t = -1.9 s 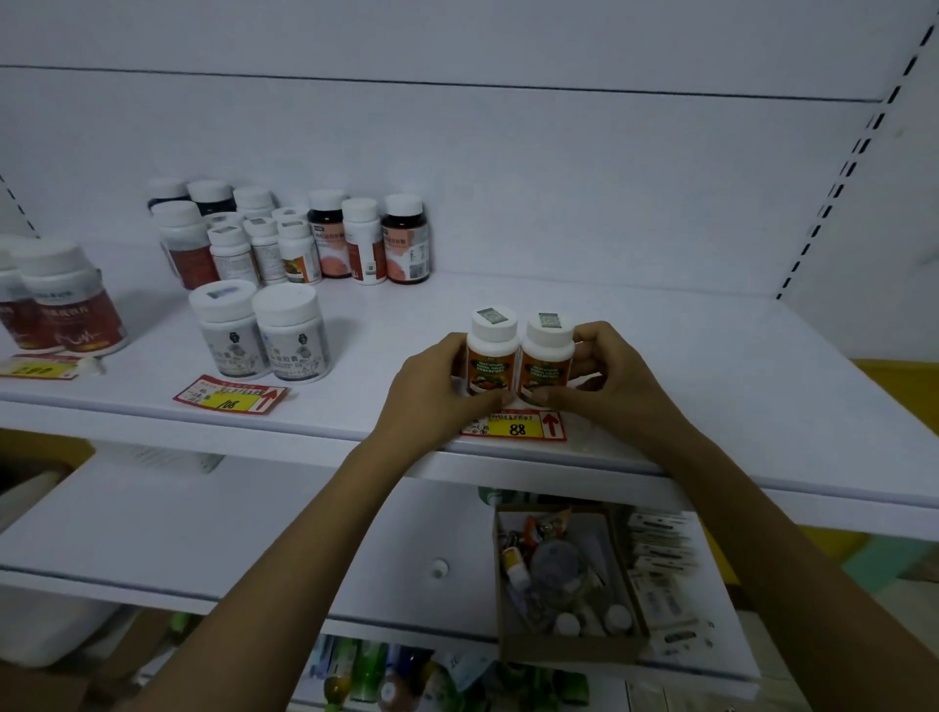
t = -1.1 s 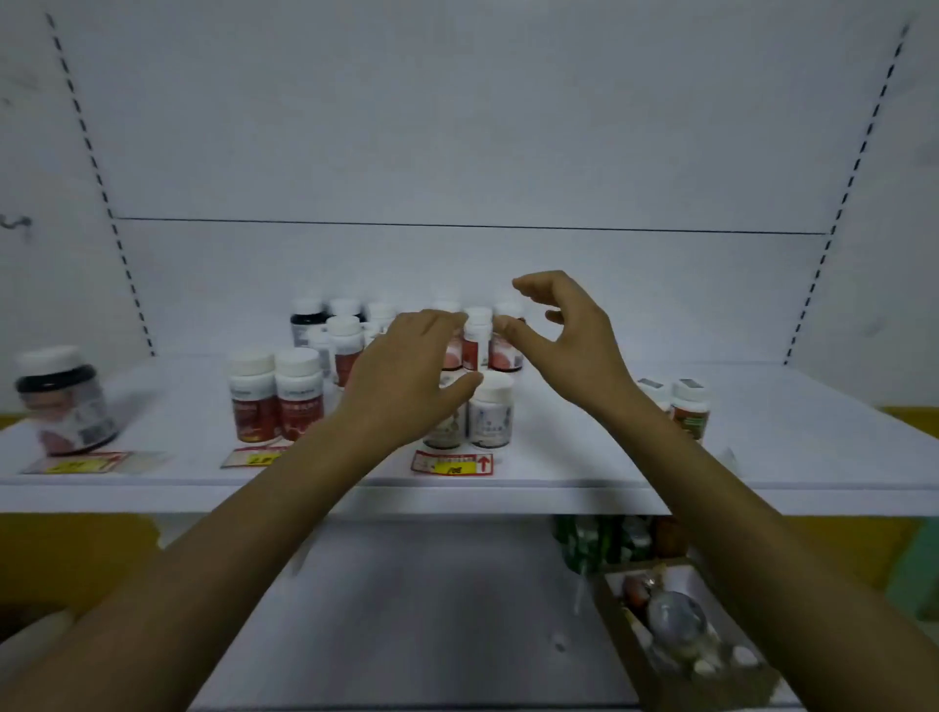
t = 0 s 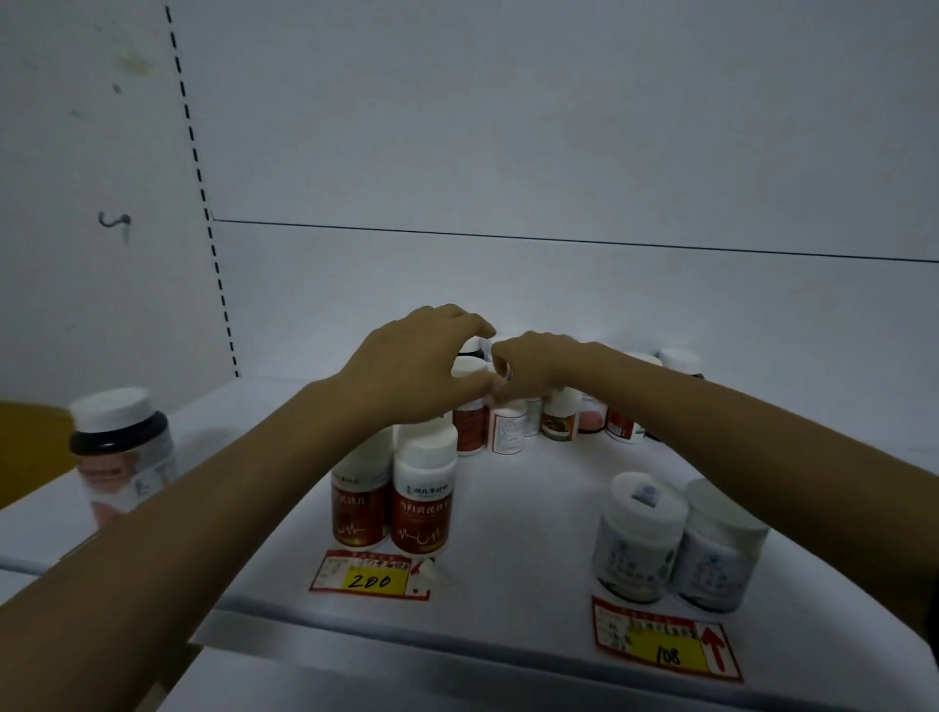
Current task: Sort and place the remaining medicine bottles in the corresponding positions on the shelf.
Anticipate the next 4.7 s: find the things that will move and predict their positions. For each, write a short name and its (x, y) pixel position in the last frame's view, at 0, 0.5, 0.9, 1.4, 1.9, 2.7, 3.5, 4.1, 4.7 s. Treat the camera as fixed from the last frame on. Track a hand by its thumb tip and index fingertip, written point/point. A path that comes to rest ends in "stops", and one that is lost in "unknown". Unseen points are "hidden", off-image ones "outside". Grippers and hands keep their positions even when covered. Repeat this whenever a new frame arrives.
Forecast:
small white bottle with orange-brown label: (508, 423) (519, 377) (523, 389) (367, 648) (502, 635) outside outside outside outside
left hand: (503, 368)/(498, 319) (530, 333)/(489, 254) (485, 475)/(507, 392) outside/(302, 663) outside/(420, 614) outside outside outside (847, 405)/(789, 355)
right hand: (489, 395)/(502, 373) (531, 335)/(515, 319) (563, 322)/(532, 256) outside/(432, 605) (481, 703)/(529, 576) outside outside outside (732, 365)/(713, 335)

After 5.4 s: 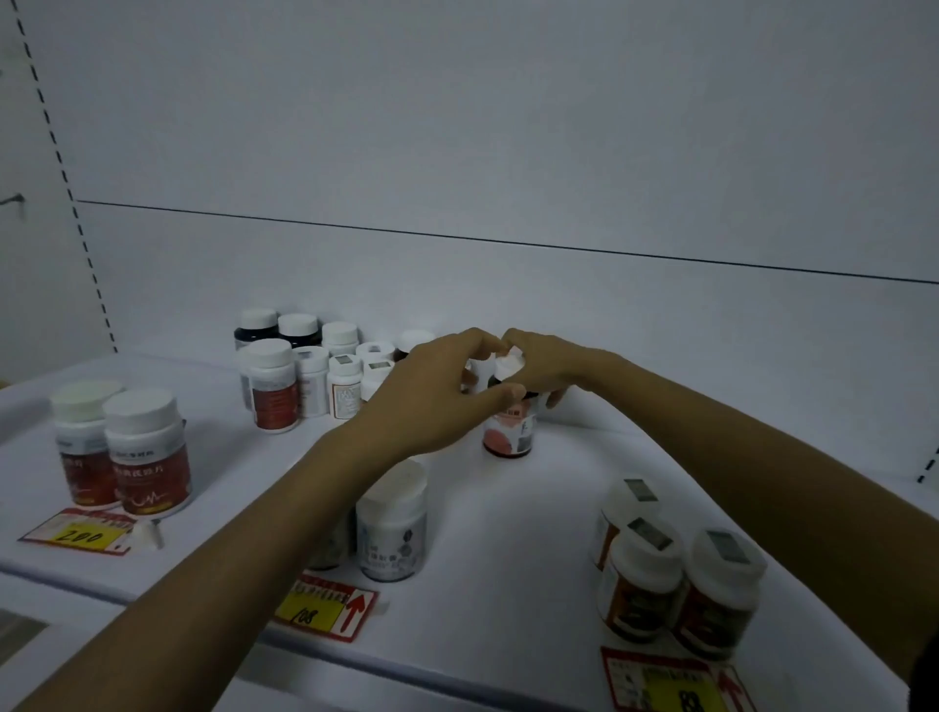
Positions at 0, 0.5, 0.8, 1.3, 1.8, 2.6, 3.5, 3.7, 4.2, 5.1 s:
dark bottle with pink label: (511, 414) (487, 314) (375, 319) outside outside outside outside outside outside outside
left hand: (524, 380)/(504, 335) (525, 357)/(469, 283) (388, 360)/(349, 288) outside outside outside outside outside outside (79, 332)/(105, 239)
right hand: (493, 390)/(497, 358) (512, 278)/(487, 247) (401, 256)/(368, 228) outside outside outside/(40, 377) outside outside outside/(30, 400) (152, 292)/(207, 274)

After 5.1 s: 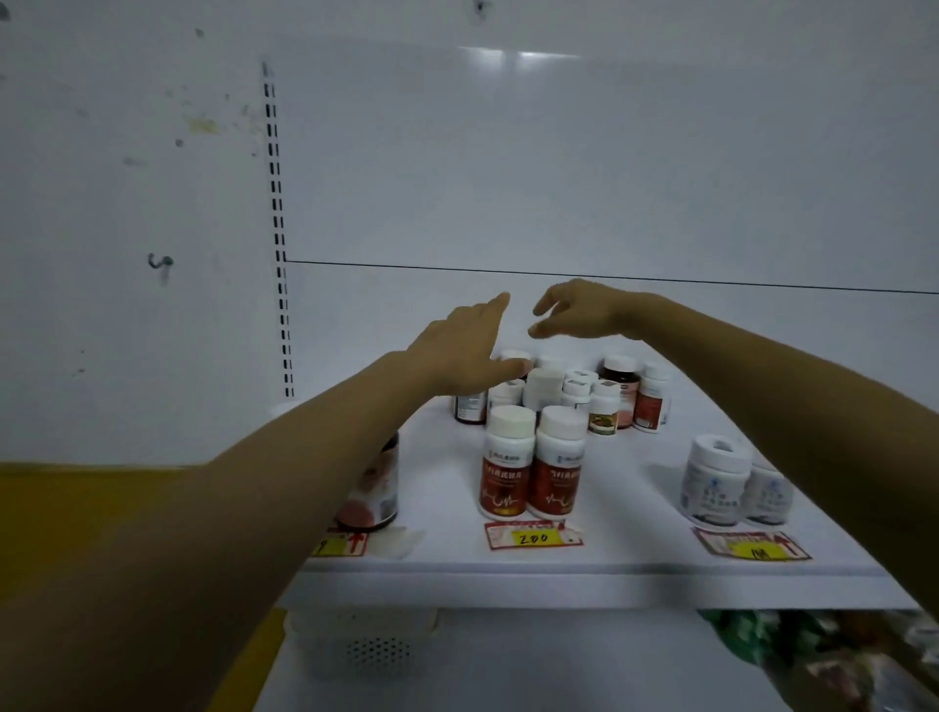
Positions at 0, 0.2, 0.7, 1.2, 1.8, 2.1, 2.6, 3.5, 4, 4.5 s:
white bottle with red label: (543, 393) (543, 393) (539, 379) (539, 325) (537, 313) (533, 320) (517, 334) (510, 395) (506, 412) (505, 402)
left hand: (531, 361)/(506, 289) (551, 363)/(525, 320) (542, 345)/(518, 330) (555, 343)/(530, 317) (535, 323)/(521, 320) (530, 338)/(509, 314) (516, 352)/(494, 326) (521, 392)/(484, 355) (515, 409)/(481, 370) (504, 372)/(485, 356)
right hand: (527, 330)/(535, 315) (535, 363)/(535, 339) (532, 341)/(537, 345) (553, 294)/(529, 287) (553, 279)/(529, 271) (542, 289)/(522, 275) (524, 298)/(502, 295) (502, 382)/(482, 370) (496, 400)/(477, 393) (497, 352)/(494, 352)

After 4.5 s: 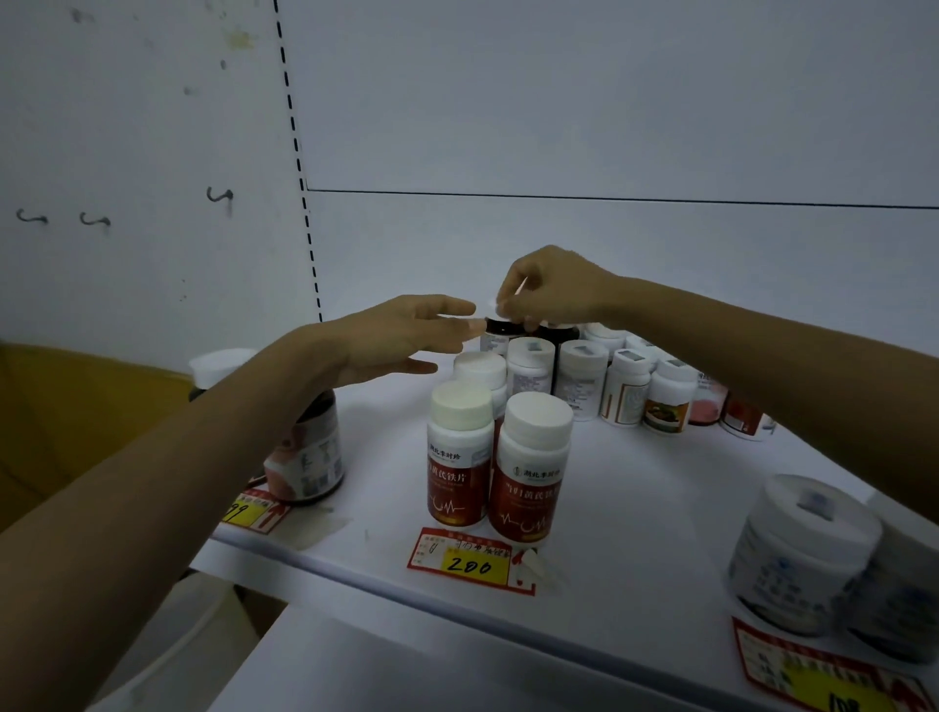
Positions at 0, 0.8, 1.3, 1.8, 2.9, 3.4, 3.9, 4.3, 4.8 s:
white jar with pale label: (530, 367) (532, 374) (520, 263) (546, 232) (654, 265) (875, 465) (831, 366) (779, 455) (774, 458)
left hand: (482, 336)/(480, 312) (504, 298)/(506, 290) (500, 256)/(500, 256) (531, 254)/(533, 235) (649, 324)/(626, 223) (862, 542)/(818, 394) (876, 583)/(706, 380) (804, 619)/(695, 449) (791, 608)/(707, 460)
right hand: (496, 308)/(499, 307) (508, 376)/(519, 336) (517, 239)/(523, 230) (578, 214)/(559, 186) (688, 227)/(669, 235) outside/(887, 407) (898, 309)/(866, 306) (746, 449)/(737, 416) (748, 434)/(738, 426)

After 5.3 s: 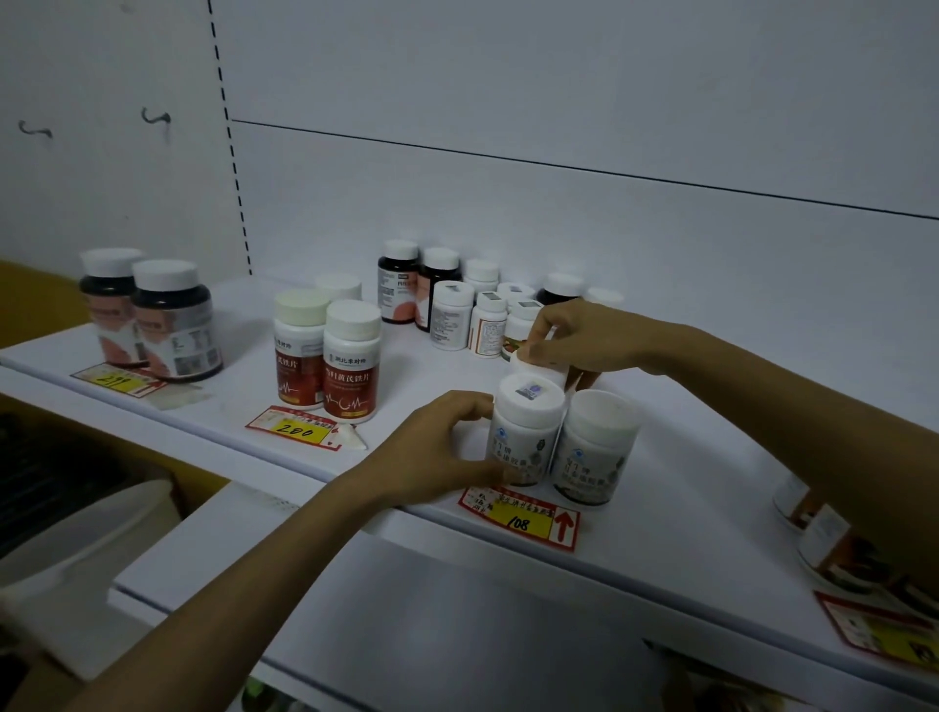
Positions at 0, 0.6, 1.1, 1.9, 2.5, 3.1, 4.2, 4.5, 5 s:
white jar with pale label: (450, 314) (451, 314) (445, 320) (485, 278) (639, 515) (716, 551) (715, 495) (684, 379) (638, 362)
left hand: (515, 467)/(513, 409) (467, 385)/(467, 355) (461, 379)/(463, 355) (470, 372)/(471, 343) (690, 624)/(633, 516) outside/(737, 563) (779, 619)/(753, 492) (717, 532)/(594, 337) (560, 492)/(525, 349)
right hand: (517, 349)/(530, 350) (444, 300)/(451, 270) (434, 311)/(436, 281) (463, 245)/(473, 211) (806, 659)/(773, 519) outside/(796, 549) (852, 482)/(777, 443) (790, 372)/(755, 362) (667, 332)/(676, 323)

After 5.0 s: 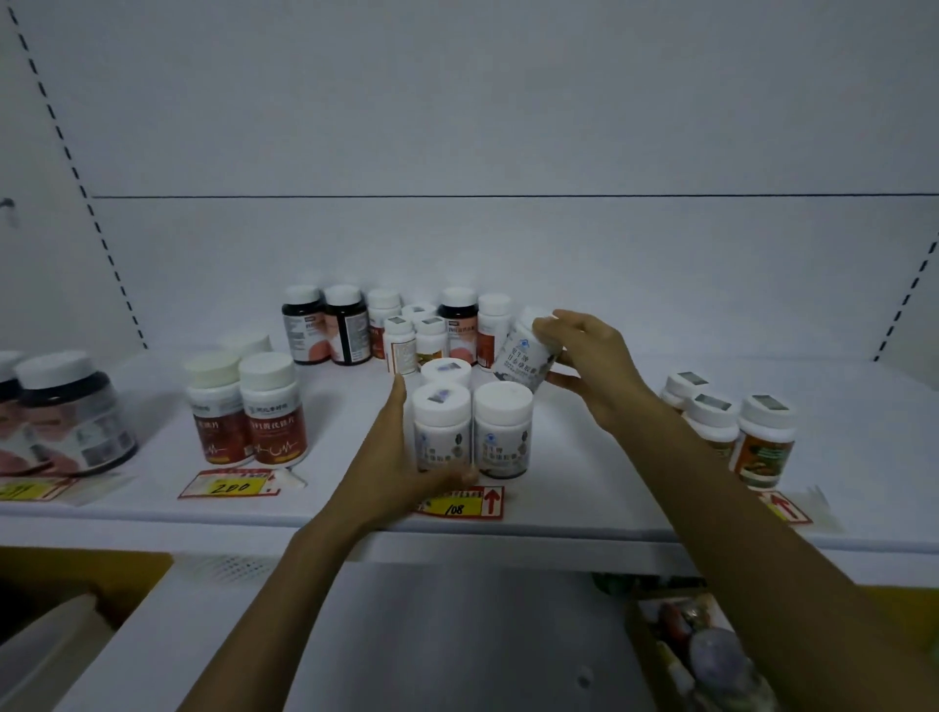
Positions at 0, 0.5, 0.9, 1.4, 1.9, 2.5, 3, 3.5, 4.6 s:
white jar with pale label: (528, 351) (510, 378) (500, 378) stops
small white bottle with orange-brown label: (399, 345) (399, 345) (399, 345) (399, 345) (399, 345) (392, 348) (358, 315) (455, 328) (506, 491)
left hand: (480, 473)/(426, 362) (467, 453)/(451, 397) (467, 453)/(453, 401) (468, 453)/(451, 398) (396, 386)/(382, 362) (392, 384)/(379, 361) (345, 336)/(373, 351) (426, 365)/(432, 342) (504, 586)/(454, 500)
right hand: (538, 322)/(547, 313) (529, 372)/(516, 368) (529, 377)/(512, 370) (502, 394)/(519, 356) (393, 308)/(401, 292) (385, 342)/(379, 316) (369, 303)/(357, 268) (492, 316)/(488, 256) (531, 504)/(502, 438)

